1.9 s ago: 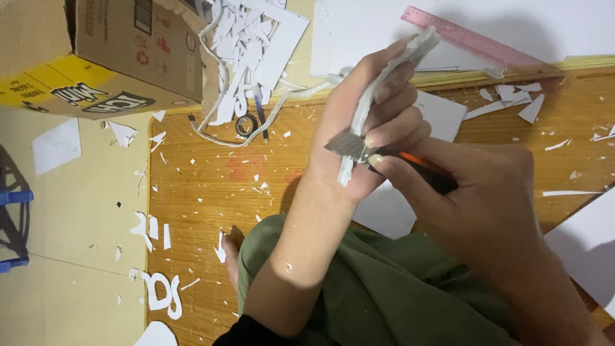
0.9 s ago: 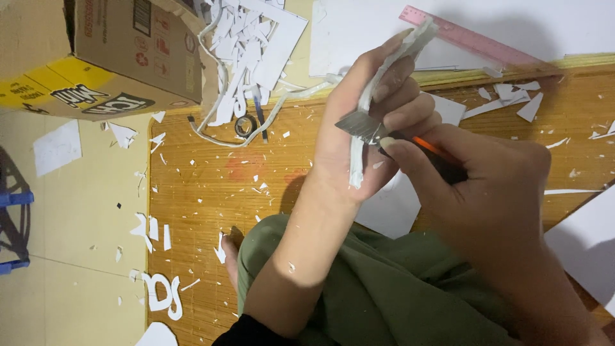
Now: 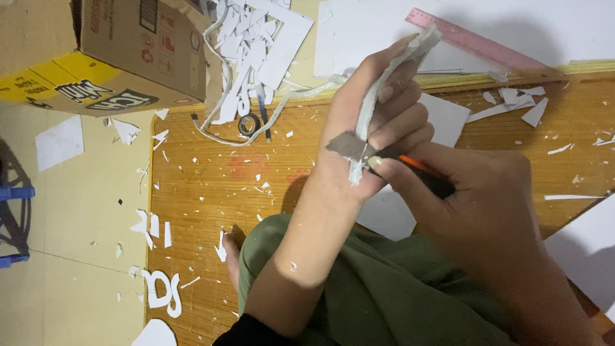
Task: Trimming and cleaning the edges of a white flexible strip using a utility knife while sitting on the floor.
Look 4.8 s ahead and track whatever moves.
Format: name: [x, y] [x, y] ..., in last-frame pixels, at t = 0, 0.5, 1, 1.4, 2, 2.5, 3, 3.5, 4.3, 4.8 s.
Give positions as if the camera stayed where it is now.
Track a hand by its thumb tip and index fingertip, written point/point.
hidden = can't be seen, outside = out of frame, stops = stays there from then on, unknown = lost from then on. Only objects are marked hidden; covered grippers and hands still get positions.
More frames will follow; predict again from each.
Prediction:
white flexible strip: [377, 86] [377, 84] [374, 83] [374, 83] [389, 80] [385, 85] [384, 86] [379, 86] [380, 81] [371, 80]
orange and black utility knife: [411, 167] [410, 168] [409, 165] [410, 164] [432, 156] [424, 159] [417, 162] [410, 164] [440, 149] [445, 151]
left hand: [388, 51]/[379, 96] [385, 49]/[376, 92] [384, 46]/[375, 91] [383, 48]/[375, 94] [390, 58]/[396, 85] [395, 56]/[382, 100] [390, 58]/[399, 76] [391, 51]/[377, 95] [384, 51]/[385, 85] [372, 47]/[382, 82]
right hand: [392, 171]/[402, 168] [386, 170]/[401, 161] [388, 168]/[399, 165] [388, 168]/[400, 160] [404, 146]/[421, 154] [402, 156]/[411, 155] [395, 161]/[406, 165] [385, 166]/[397, 161] [413, 141]/[435, 158] [417, 145]/[442, 162]

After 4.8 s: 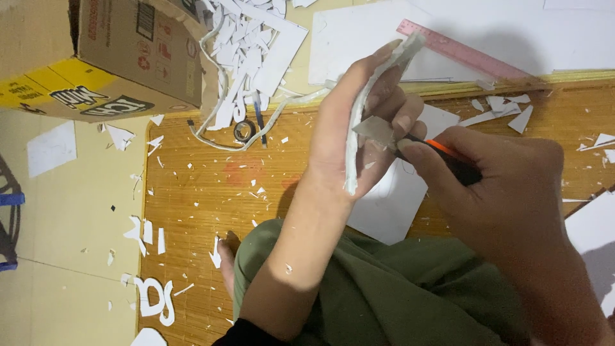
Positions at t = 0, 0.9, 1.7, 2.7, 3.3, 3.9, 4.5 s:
orange and black utility knife: [440, 156] [437, 160] [436, 161] [432, 155] [426, 161] [406, 168] [400, 173]
left hand: [370, 55]/[378, 89] [382, 60]/[372, 106] [379, 56]/[373, 100] [380, 58]/[372, 100] [380, 58]/[378, 92] [377, 55]/[368, 99] [378, 57]/[371, 101]
right hand: [412, 150]/[437, 167] [409, 159]/[427, 174] [406, 161]/[434, 172] [404, 150]/[432, 168] [394, 158]/[421, 170] [386, 170]/[403, 173] [380, 177]/[393, 171]

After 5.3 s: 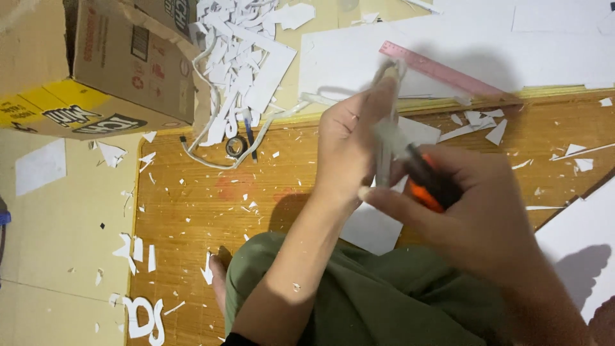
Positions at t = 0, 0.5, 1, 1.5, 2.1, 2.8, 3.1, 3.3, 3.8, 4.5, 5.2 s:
white flexible strip: [388, 106] [386, 106] [368, 125] [377, 100] [370, 105] [304, 115] [305, 116] [321, 119] [352, 115] [364, 110] [371, 110]
orange and black utility knife: [423, 177] [394, 200] [390, 217] [421, 180] [433, 168] [349, 232] [356, 236] [369, 216] [422, 155] [410, 146] [417, 151]
left hand: [384, 88]/[395, 133] [377, 81]/[422, 108] [367, 95]/[376, 128] [392, 112]/[405, 112] [386, 92]/[381, 128] [287, 67]/[291, 97] [286, 63]/[290, 101] [306, 58]/[315, 103] [337, 68]/[353, 117] [355, 81]/[402, 102] [365, 86]/[373, 96]
right hand: [377, 202]/[394, 193] [377, 217]/[393, 215] [358, 252]/[368, 226] [378, 194]/[399, 214] [395, 184]/[397, 193] [316, 266]/[327, 268] [320, 274]/[337, 275] [378, 224]/[378, 248] [407, 151]/[414, 149] [431, 150]/[411, 159] [402, 154]/[411, 174]

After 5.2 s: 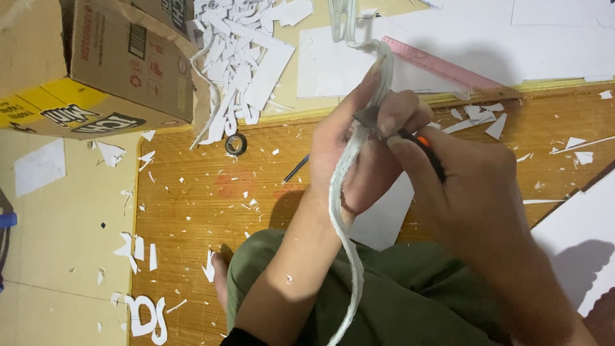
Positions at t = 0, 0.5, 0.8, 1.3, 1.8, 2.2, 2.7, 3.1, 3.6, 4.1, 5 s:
white flexible strip: [372, 106] [363, 105] [365, 102] [371, 96] [366, 100] [358, 111] [350, 117] [337, 123] [375, 130] [392, 126] [343, 130]
orange and black utility knife: [418, 147] [408, 153] [407, 152] [403, 148] [397, 154] [399, 150] [392, 151] [405, 166] [443, 153] [441, 155] [401, 156]
left hand: [365, 82]/[374, 91] [359, 74]/[375, 125] [359, 75]/[386, 123] [362, 77]/[373, 90] [357, 71]/[385, 112] [348, 54]/[386, 100] [325, 63]/[377, 97] [295, 62]/[342, 98] [362, 78]/[406, 104] [385, 79]/[422, 115] [335, 64]/[371, 95]
right hand: [403, 151]/[413, 170] [392, 154]/[409, 168] [393, 157]/[411, 177] [390, 157]/[402, 166] [387, 163]/[381, 144] [387, 159]/[397, 116] [382, 165]/[391, 178] [390, 170]/[406, 206] [382, 164]/[392, 141] [395, 158]/[396, 161] [398, 158]/[394, 173]

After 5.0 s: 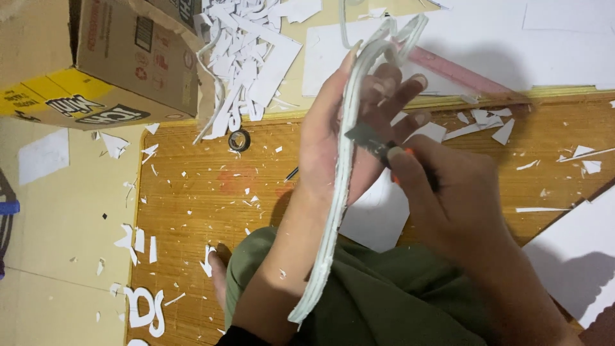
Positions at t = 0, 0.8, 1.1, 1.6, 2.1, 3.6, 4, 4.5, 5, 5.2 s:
white flexible strip: [347, 130] [357, 130] [356, 129] [357, 127] [356, 128] [355, 133] [343, 151] [331, 174] [327, 169] [327, 166]
orange and black utility knife: [404, 159] [420, 153] [427, 150] [423, 156] [410, 160] [432, 150] [415, 164] [402, 182] [375, 204] [373, 205]
left hand: [342, 65]/[376, 96] [347, 64]/[381, 83] [345, 63]/[377, 87] [353, 65]/[378, 56] [354, 63]/[376, 63] [360, 69]/[374, 97] [354, 65]/[364, 96] [347, 77]/[349, 97] [348, 77]/[355, 101] [349, 76]/[354, 99]
right hand: [400, 160]/[396, 176] [401, 150]/[419, 166] [407, 145]/[424, 157] [403, 152]/[414, 171] [397, 157]/[409, 182] [415, 147]/[417, 145] [392, 168]/[405, 172] [387, 186]/[398, 194] [361, 211]/[364, 209] [359, 211]/[363, 218]

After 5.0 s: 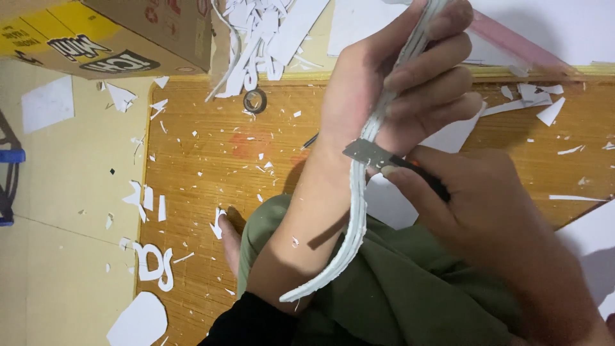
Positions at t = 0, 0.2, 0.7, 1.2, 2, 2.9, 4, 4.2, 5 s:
white flexible strip: [373, 125] [374, 121] [371, 103] [375, 101] [369, 105] [387, 86] hidden hidden hidden
orange and black utility knife: [415, 173] [412, 173] [393, 164] [395, 159] [403, 190] [421, 167] hidden hidden hidden
left hand: [419, 1]/[428, 33] outside/[428, 29] outside/[425, 22] [411, 6]/[429, 19] outside/[410, 3] outside/[388, 6] unknown
right hand: [398, 179]/[400, 177] [397, 179]/[397, 187] [377, 169]/[399, 174] [384, 152]/[415, 173] [362, 204]/[373, 212] [377, 192]/[405, 203] outside unknown

